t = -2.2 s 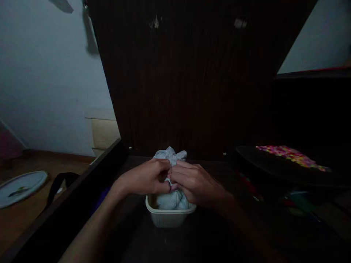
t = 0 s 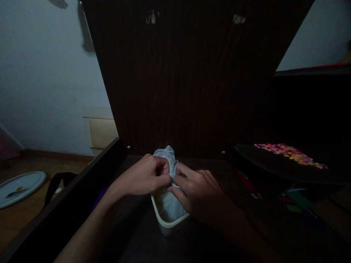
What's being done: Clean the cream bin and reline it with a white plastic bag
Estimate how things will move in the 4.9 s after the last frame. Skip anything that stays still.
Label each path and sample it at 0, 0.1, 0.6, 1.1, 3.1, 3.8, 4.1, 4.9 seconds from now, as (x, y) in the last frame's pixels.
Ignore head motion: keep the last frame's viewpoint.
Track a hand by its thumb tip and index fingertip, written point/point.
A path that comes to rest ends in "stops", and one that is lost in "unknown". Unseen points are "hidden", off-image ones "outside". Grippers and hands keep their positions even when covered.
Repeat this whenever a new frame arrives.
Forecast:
white plastic liner bag: (172, 191) (172, 192) (173, 192) (177, 190) (187, 157) (179, 169) (179, 175) (177, 156)
left hand: (167, 179)/(164, 181) (166, 178)/(164, 181) (170, 174)/(165, 178) (165, 172)/(164, 175) (174, 157)/(170, 138) (169, 159)/(169, 143) (176, 159)/(176, 135) (137, 128)/(135, 130)
right hand: (169, 189)/(172, 184) (171, 191)/(174, 191) (171, 189)/(174, 179) (190, 182)/(196, 186) unknown

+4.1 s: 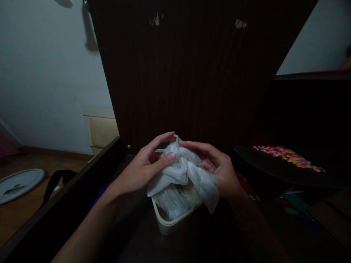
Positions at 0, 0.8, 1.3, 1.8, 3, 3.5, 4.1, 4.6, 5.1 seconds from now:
white plastic liner bag: (179, 174) (178, 155) (173, 166) (165, 168) (178, 219) (178, 212) (175, 214) (177, 216) (177, 225)
left hand: (177, 158)/(177, 135) (139, 127)/(137, 129) (127, 142)/(132, 139) (135, 145)/(134, 137) (153, 169)/(157, 180) (143, 182)/(155, 171) (153, 181)/(152, 179) (161, 182)/(163, 180) (144, 177)/(144, 184)
right hand: (187, 168)/(186, 145) (221, 139)/(224, 133) (210, 153)/(205, 149) (177, 176)/(172, 147) (182, 169)/(181, 170) (206, 170)/(207, 177) (203, 192)/(200, 194) (193, 172)/(191, 173) (202, 177)/(204, 187)

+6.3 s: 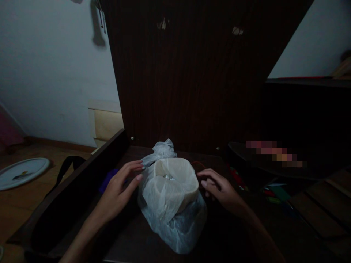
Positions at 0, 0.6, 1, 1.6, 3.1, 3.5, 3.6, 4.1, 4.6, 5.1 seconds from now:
white plastic liner bag: (173, 203) (175, 207) (177, 208) (177, 210) hidden (182, 210) stops
brown bin rim ring: (199, 169) (199, 169) (199, 169) (199, 169) (215, 175) (217, 172) (224, 166) (202, 182) (173, 177) (174, 178)
left hand: (143, 180)/(146, 171) (168, 205)/(157, 165) (164, 209)/(157, 167) (173, 200)/(177, 180) unknown
right hand: (200, 183)/(195, 178) (186, 177)/(179, 173) (186, 183)/(182, 184) (207, 173)/(205, 171) (202, 183)/(213, 166) (205, 176)/(213, 166) (209, 172)/(215, 162) (195, 200)/(185, 157) (194, 202)/(180, 161) (193, 203)/(179, 162)

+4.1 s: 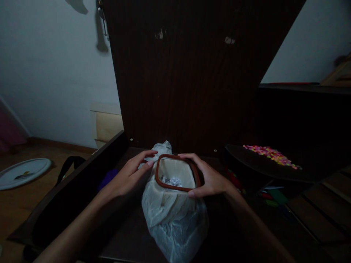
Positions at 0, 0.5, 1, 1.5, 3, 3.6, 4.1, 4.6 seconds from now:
white plastic liner bag: (174, 207) (173, 208) (173, 210) (174, 209) (173, 208) (174, 207) (174, 209) (160, 213)
brown bin rim ring: (177, 173) (173, 175) (173, 176) (172, 175) (173, 174) (173, 176) (172, 176) (169, 177)
left hand: (154, 161)/(158, 153) (153, 188)/(156, 164) (159, 199)/(157, 161) (159, 199)/(157, 160) (163, 189)/(162, 159) (163, 193)/(162, 160) (159, 188)/(158, 159) (156, 189)/(142, 158)
right hand: (188, 198)/(180, 158) (187, 200)/(175, 161) (186, 202)/(175, 163) (185, 200)/(175, 163) (190, 191)/(182, 157) (188, 194)/(183, 159) (190, 197)/(184, 160) (176, 208)/(179, 168)

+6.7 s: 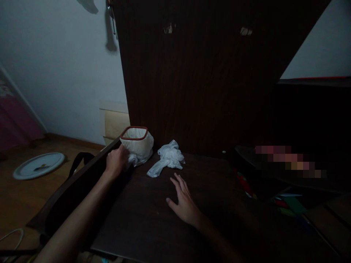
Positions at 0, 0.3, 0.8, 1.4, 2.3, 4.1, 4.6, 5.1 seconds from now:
crumpled white plastic bag: (168, 157) (168, 157) (158, 152) stops
left hand: (128, 153)/(126, 149) (132, 161)/(127, 163) (126, 166)/(128, 165) (136, 174)/(143, 164) (158, 177)/(164, 175) (156, 177)/(161, 177) (160, 183)/(167, 178) (167, 184)/(173, 176)
right hand: (169, 200)/(168, 179) (169, 184)/(172, 167) (154, 166)/(156, 156) (169, 179)/(167, 168) (181, 183)/(177, 177) (210, 183)/(201, 177) unknown

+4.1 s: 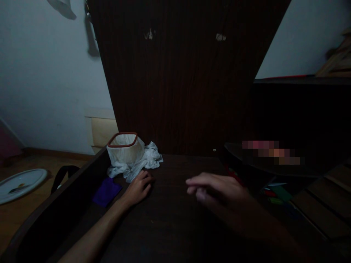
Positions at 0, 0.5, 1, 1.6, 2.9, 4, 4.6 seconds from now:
left hand: (149, 183)/(155, 183) (154, 188)/(161, 183) (161, 189)/(167, 180) (162, 192)/(166, 179) unknown

